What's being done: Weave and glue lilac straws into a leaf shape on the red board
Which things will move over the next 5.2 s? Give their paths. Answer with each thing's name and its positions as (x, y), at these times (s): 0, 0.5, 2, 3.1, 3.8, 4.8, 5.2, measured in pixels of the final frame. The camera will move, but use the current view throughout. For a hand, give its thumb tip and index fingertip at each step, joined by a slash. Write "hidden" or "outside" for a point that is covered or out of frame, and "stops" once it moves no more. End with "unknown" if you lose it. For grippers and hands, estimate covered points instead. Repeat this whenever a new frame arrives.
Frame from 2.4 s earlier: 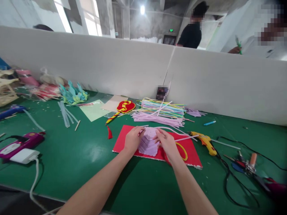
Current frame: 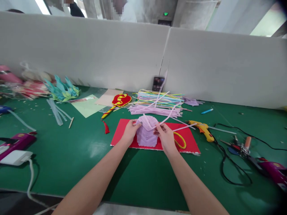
lilac woven leaf: (148, 131) (141, 122) (148, 129) (149, 129) (149, 127) stops
long lilac pipe cleaner: (167, 118) (166, 117) (164, 115) (166, 116) (169, 119) (174, 121) (172, 120)
left hand: (143, 122)/(139, 121) (135, 117)/(134, 116) (144, 121)/(146, 122) (146, 122)/(147, 122) (145, 122)/(145, 121) (149, 127)/(147, 122) (148, 127)/(145, 121)

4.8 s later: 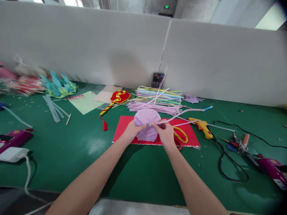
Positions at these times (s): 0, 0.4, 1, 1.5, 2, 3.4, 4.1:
lilac woven leaf: (147, 125) (146, 123) (146, 124) (147, 124) (147, 124) (148, 132) (149, 132)
long lilac pipe cleaner: (173, 118) (171, 117) (168, 115) (169, 116) (168, 117) (165, 117) (161, 115)
red and yellow handled scissors: (177, 136) (177, 136) (177, 136) (177, 136) (177, 136) (177, 136) (169, 132)
left hand: (148, 125)/(146, 119) (147, 124)/(144, 118) (146, 124)/(144, 118) (145, 121)/(143, 120) (142, 118)/(142, 118) (142, 123)/(141, 114) (149, 131)/(150, 122)
right hand: (153, 123)/(155, 124) (155, 122)/(158, 121) (154, 122)/(156, 124) (155, 121)/(157, 124) (155, 122)/(157, 125) (154, 125)/(156, 127) (171, 134)/(172, 129)

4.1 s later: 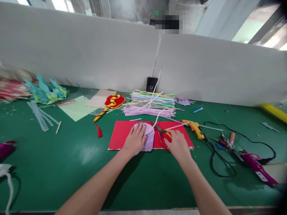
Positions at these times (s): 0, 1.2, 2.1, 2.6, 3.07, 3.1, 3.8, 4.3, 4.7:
long lilac pipe cleaner: (157, 118) (157, 118) (156, 121) (157, 123) (158, 124) (158, 124) (158, 122) (163, 122) (164, 125)
red and yellow handled scissors: (165, 136) (207, 154) (202, 149) stops
left hand: (145, 135)/(146, 126) (145, 135)/(147, 127) (131, 125)/(132, 126) (134, 128)/(134, 128) (134, 128)/(134, 129) (134, 128)/(134, 129) (137, 127)/(137, 123) (148, 139)/(151, 129) (147, 139)/(152, 129)
right hand: (167, 137)/(167, 132) (207, 154)/(206, 149) (150, 136)/(149, 130) (150, 137)/(150, 133) (151, 137)/(151, 135) (151, 137)/(151, 135) (158, 130)/(154, 129) (158, 130)/(156, 130) (157, 132)/(156, 132)

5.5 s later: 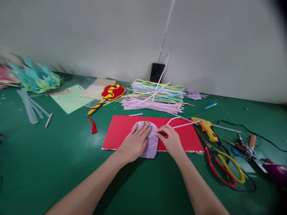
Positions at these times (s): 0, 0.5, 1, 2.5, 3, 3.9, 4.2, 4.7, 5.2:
lilac woven leaf: (146, 140) (146, 140) (146, 140) (152, 133) (151, 134) stops
long lilac pipe cleaner: (168, 123) (168, 124) (168, 123) (175, 124) stops
left hand: (147, 138)/(153, 127) (135, 126)/(139, 120) (137, 127)/(135, 124) (140, 125)/(137, 120) (139, 125)/(136, 121) (138, 123)/(134, 121) (141, 125)/(139, 117) (140, 124)/(140, 122) (149, 132)/(147, 127)

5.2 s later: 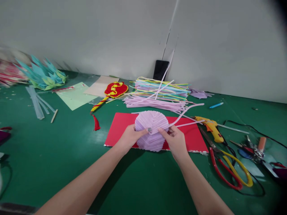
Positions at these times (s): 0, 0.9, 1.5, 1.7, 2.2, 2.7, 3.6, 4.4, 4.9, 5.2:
long lilac pipe cleaner: (177, 121) (180, 122) (179, 123) (179, 123) (181, 124) (181, 123) (182, 123) stops
left hand: (152, 130)/(150, 125) (149, 128)/(148, 126) (151, 129)/(149, 126) (150, 129)/(149, 125) (149, 126)/(148, 123) (145, 122)/(144, 124) (152, 131)/(150, 124) (152, 136)/(151, 127) stops
right hand: (158, 129)/(160, 127) (170, 122)/(170, 125) (161, 128)/(160, 126) (159, 129)/(159, 129) stops

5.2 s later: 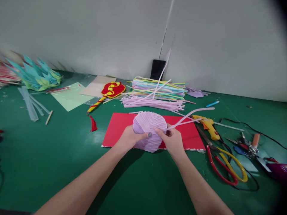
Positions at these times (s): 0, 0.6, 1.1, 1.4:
left hand: (151, 133)/(148, 127) (143, 123)/(142, 122) (137, 119)/(137, 117) (138, 120)/(138, 116)

